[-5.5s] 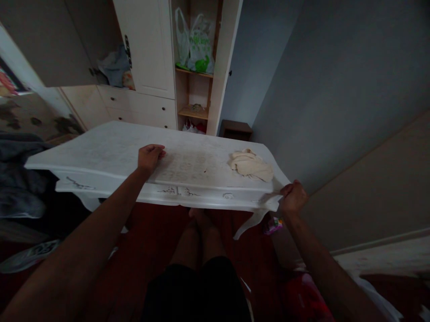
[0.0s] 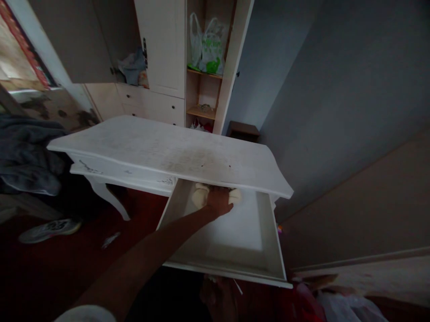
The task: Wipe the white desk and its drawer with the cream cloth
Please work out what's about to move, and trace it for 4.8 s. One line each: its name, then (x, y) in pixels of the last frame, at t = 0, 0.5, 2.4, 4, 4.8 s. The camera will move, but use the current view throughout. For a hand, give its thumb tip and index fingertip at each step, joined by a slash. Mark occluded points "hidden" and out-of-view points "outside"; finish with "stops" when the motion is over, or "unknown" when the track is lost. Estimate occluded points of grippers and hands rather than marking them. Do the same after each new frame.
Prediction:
cream cloth: (214, 195) (242, 200) (187, 229) (199, 205) (197, 194)
white desk drawer: (225, 234) (215, 235) (227, 237) stops
left hand: (232, 204)/(228, 192) (255, 210)/(255, 198) (190, 232)/(195, 233) (198, 217)/(202, 203) (200, 186)/(189, 178)
right hand: (218, 275)/(207, 276) (216, 276)/(209, 277) (216, 276)/(212, 281) (222, 280)/(211, 287) (220, 280)/(213, 286)

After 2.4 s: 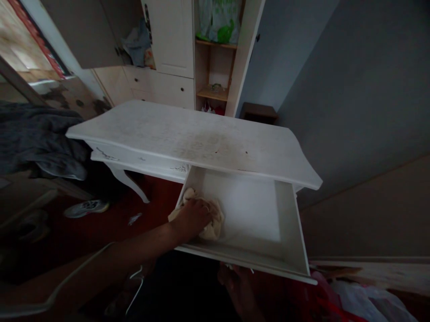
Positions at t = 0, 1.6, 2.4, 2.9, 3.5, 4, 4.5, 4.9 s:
cream cloth: (202, 216) (212, 192) (211, 181) (216, 183) (231, 184) (259, 188) (260, 188) (263, 197)
white desk drawer: (242, 225) (245, 228) (245, 227) (242, 225) (234, 222) (232, 223) stops
left hand: (204, 218)/(209, 219) (212, 205)/(216, 191) (213, 173)/(202, 165) (232, 176)/(227, 165) (245, 180)/(234, 173) (272, 196)/(265, 176) (273, 197)/(276, 180) (272, 210)/(277, 197)
right hand: (232, 261)/(227, 265) (238, 267)/(227, 270) (236, 266)/(228, 270) (233, 264)/(226, 267) (235, 262)/(224, 267) (240, 266)/(226, 270) (241, 267)/(226, 267) (237, 264)/(225, 267)

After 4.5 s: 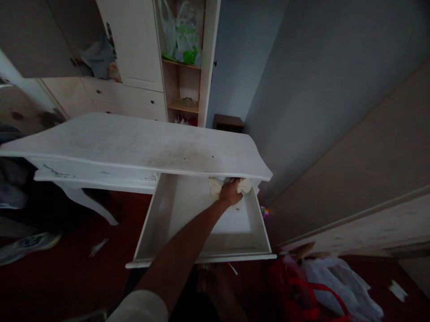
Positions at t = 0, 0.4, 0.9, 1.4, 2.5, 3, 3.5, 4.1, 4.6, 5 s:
cream cloth: (230, 188) (232, 196) (237, 226) (241, 228) (232, 238) (172, 238) (169, 189) (181, 212) (186, 212) (178, 194)
white desk drawer: (204, 224) (203, 223) (200, 224) (200, 224) (201, 225) (213, 222) (214, 226) (218, 226) (222, 226) (222, 228)
left hand: (240, 194)/(242, 179) (240, 206)/(244, 194) (240, 239)/(247, 234) (243, 232)/(249, 226) (245, 254)/(255, 255) (158, 253)/(176, 237) (160, 192)/(168, 177) (180, 233)/(185, 208) (187, 218)/(197, 208) (182, 196)/(192, 187)

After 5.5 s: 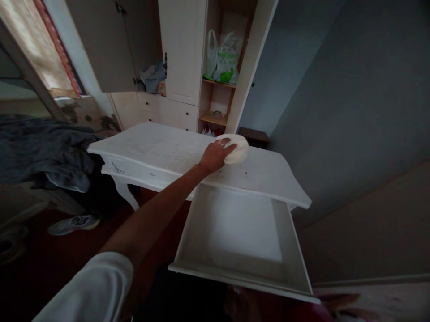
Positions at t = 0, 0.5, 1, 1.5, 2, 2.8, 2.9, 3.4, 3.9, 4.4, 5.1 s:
cream cloth: (232, 148) (219, 160) stops
white desk drawer: (242, 241) (239, 242) (239, 240) (239, 234) (239, 216) (237, 197) stops
right hand: (238, 285)/(230, 289) (239, 286)/(231, 288) (240, 280)/(230, 286) (244, 263)/(233, 270) (242, 226)/(238, 230) (239, 195)/(235, 198) (239, 194)/(235, 197) (240, 193)/(235, 197) (239, 194)/(235, 198) (239, 194)/(235, 198) (238, 196)/(232, 201)

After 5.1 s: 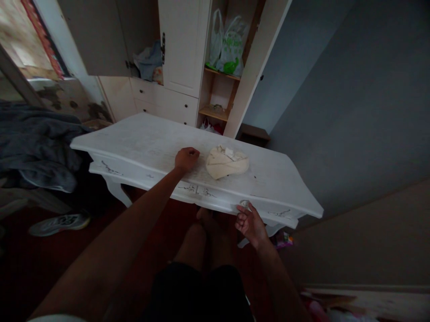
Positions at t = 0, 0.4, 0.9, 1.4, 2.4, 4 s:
cream cloth: (226, 162) (226, 162) (220, 162) (208, 201) (196, 214) (265, 227)
right hand: (246, 202)/(240, 208) (247, 180)/(245, 177) (210, 167)/(220, 157) (212, 208)/(212, 190) (204, 220)/(198, 202) (276, 235)/(277, 217)

